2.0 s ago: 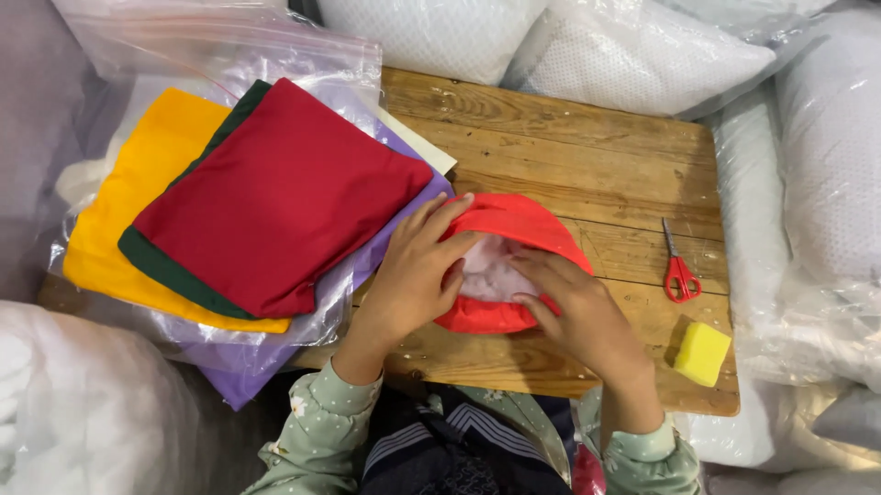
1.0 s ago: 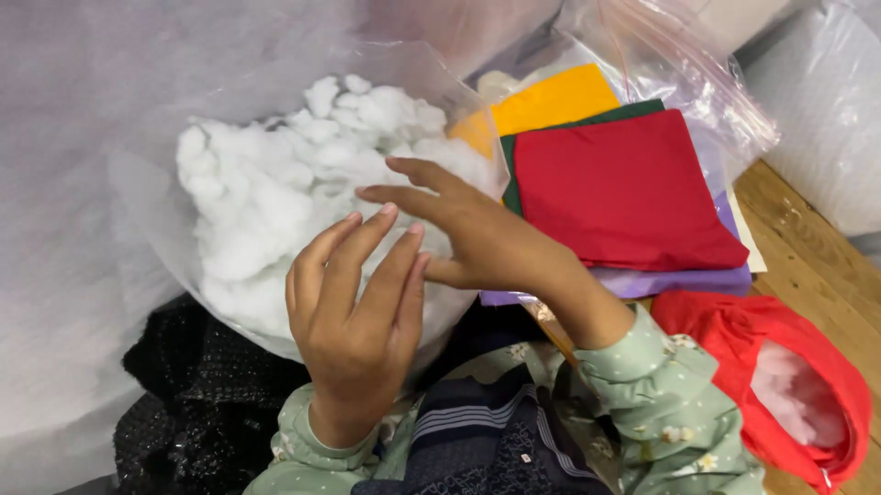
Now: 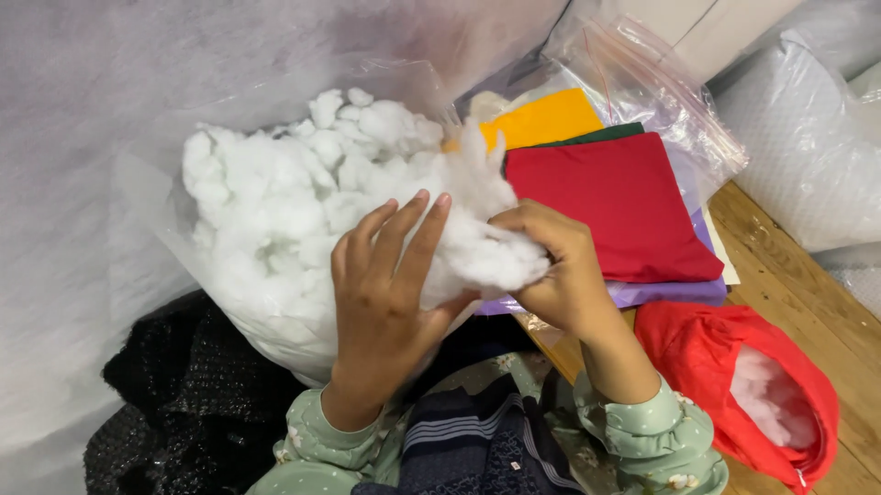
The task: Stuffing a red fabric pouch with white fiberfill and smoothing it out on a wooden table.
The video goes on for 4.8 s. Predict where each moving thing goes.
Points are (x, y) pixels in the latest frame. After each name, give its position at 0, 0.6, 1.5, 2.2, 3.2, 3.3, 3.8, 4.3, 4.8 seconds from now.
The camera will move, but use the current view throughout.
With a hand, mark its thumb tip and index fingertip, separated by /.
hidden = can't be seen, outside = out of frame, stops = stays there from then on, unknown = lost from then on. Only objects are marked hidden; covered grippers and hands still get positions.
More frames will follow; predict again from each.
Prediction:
bright red fabric pouch: (743, 389) (743, 389) (743, 389) (787, 376) (834, 360) stops
clump of white fiberfill: (468, 231) (740, 281) (857, 399) outside (836, 376) (829, 367) (823, 364) (788, 353) (807, 360)
left hand: (490, 286)/(444, 202) (683, 347)/(676, 265) (824, 434)/outside (777, 352)/(803, 349) (815, 372)/(879, 361) (783, 339)/(826, 355) (800, 358)/(840, 352) (776, 340)/(810, 332) (795, 352)/(839, 346)
right hand: (477, 255)/(484, 237) (753, 356)/(782, 321) (825, 408)/(844, 383) outside (832, 395)/(857, 362) (849, 393)/(878, 362) (861, 368)/(867, 367) (814, 373)/(820, 357) (817, 377)/(842, 362)

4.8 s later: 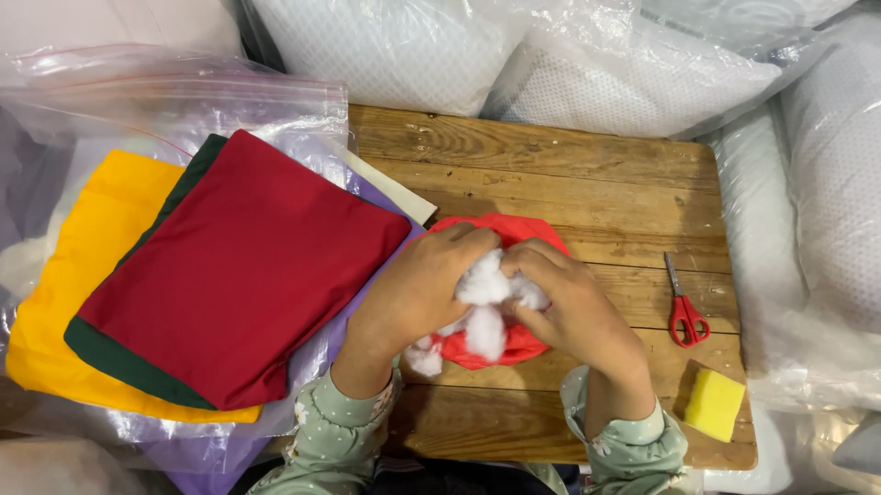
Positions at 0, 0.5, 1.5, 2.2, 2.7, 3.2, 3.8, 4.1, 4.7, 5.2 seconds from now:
clump of white fiberfill: (485, 294) (498, 273) (487, 282) (522, 281) (482, 283) (478, 286) (501, 280) (504, 276) (486, 290) (503, 272)
left hand: (475, 291)/(498, 255) (453, 280)/(473, 240) (476, 313)/(480, 239) (491, 306)/(466, 294) (442, 289)/(458, 259) (467, 302)/(493, 223) (456, 279)/(463, 272) (452, 268)/(460, 244) (472, 283)/(487, 215) (497, 316)/(488, 192)
right hand: (502, 303)/(504, 277) (569, 280)/(566, 283) (512, 301)/(487, 262) (549, 289)/(574, 262) (517, 317)/(497, 270) (513, 303)/(508, 290) (565, 274)/(558, 266) (588, 278)/(595, 255) (540, 291)/(527, 266) (537, 263)/(543, 256)

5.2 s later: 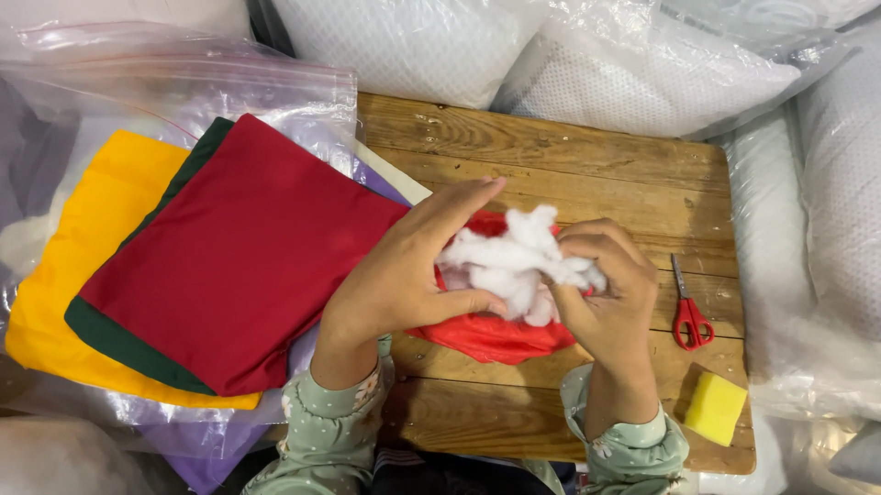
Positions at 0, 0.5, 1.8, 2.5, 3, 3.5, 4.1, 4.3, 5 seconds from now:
bright red fabric pouch: (498, 294) (498, 285) (489, 278) (490, 279) (492, 287) (488, 283) (498, 286) (494, 288) (499, 268)
clump of white fiberfill: (512, 267) (471, 285) (494, 275) (506, 277) (497, 284) (498, 280) (496, 272) (489, 276) (477, 255)
left hand: (505, 311)/(500, 185) (418, 268)/(426, 238) (480, 321)/(482, 257) (502, 318)/(506, 270) (451, 282)/(453, 265) (511, 333)/(511, 293) (458, 247)/(452, 213) (432, 254)/(431, 253) (432, 209)/(446, 207)
right hand: (546, 260)/(553, 252) (467, 306)/(476, 305) (493, 307)/(488, 276) (537, 300)/(521, 284) (545, 308)/(542, 305) (535, 312)/(514, 265) (580, 260)/(572, 239) (566, 257)/(563, 250) (566, 250)/(548, 234)

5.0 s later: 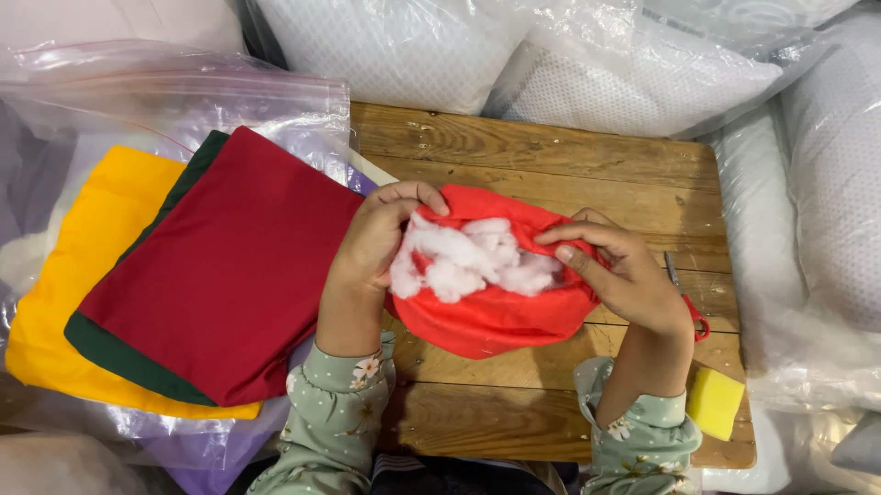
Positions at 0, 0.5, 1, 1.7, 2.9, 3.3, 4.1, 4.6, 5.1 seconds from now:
bright red fabric pouch: (493, 272) (499, 285) (496, 282) (507, 244) (505, 252) (520, 266) (504, 252) (508, 241) (515, 264)
clump of white fiberfill: (471, 260) (479, 277) (499, 280) (509, 232) hidden hidden hidden hidden hidden
left hand: (425, 216)/(439, 213) (455, 255)/(469, 211) (442, 264)/(418, 238) (419, 208)/(434, 168) (444, 207)/(455, 185) (465, 234)/(502, 235) (460, 270)/(471, 259) (489, 287)/(499, 238) (464, 310)/(505, 284)
right hand: (558, 253)/(540, 237) (499, 276)/(489, 276) (546, 290)/(538, 268) (607, 263)/(607, 196) (562, 256)/(549, 270) (564, 268)/(549, 258) (560, 269)/(548, 271) (511, 276)/(503, 265) (534, 311)/(524, 272)

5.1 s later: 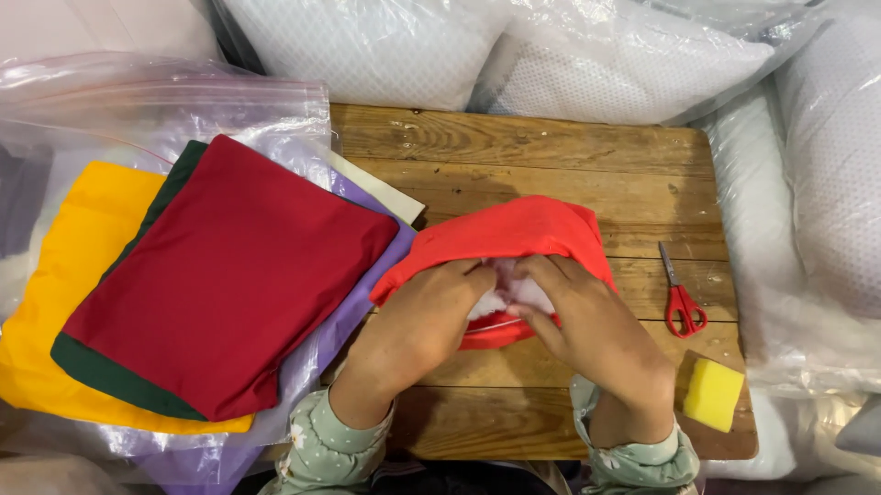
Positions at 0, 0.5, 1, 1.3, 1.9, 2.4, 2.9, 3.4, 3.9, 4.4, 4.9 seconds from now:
bright red fabric pouch: (501, 265) (506, 268) (495, 274) (495, 277) (495, 278) (490, 282) (485, 277) (495, 284) (494, 299) (484, 285) (484, 285)
left hand: (450, 315)/(491, 286) (512, 351)/(498, 280) (472, 289)/(473, 275) (489, 304)/(503, 287) (495, 306)/(500, 286) (473, 314)/(489, 280) (441, 330)/(446, 297) (456, 308)/(461, 294) (473, 366)/(463, 345) outside outside
right hand: (523, 312)/(511, 273) (538, 296)/(525, 272) (538, 287)/(533, 277) (555, 313)/(548, 279) (530, 314)/(518, 281) (515, 286)/(539, 294) (536, 294)/(527, 288) (515, 364)/(508, 332) (534, 365)/(530, 305) outside outside

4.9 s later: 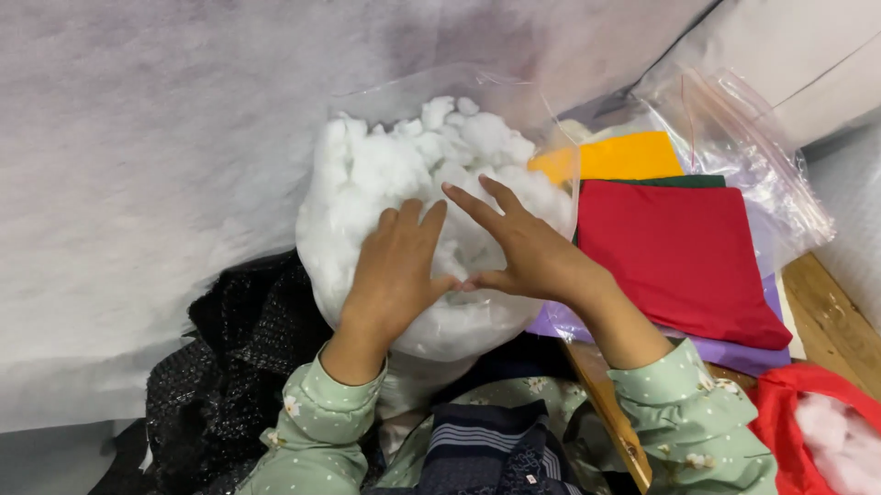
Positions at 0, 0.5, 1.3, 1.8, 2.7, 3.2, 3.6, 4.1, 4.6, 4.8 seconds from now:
bright red fabric pouch: (826, 433) (826, 433) (826, 433) (826, 433) (826, 433) (826, 433) (826, 433) (864, 472) outside outside
clump of white fiberfill: (507, 220) (524, 224) outside outside (865, 462) outside outside (845, 472) outside outside
left hand: (452, 286)/(439, 208) (457, 260)/(478, 205) outside outside (840, 460)/outside outside outside (784, 454)/(850, 454) (818, 449)/(842, 447) outside
right hand: (465, 290)/(447, 188) (570, 261)/(547, 233) outside outside (857, 486)/(852, 467) outside outside outside/(845, 479) outside outside

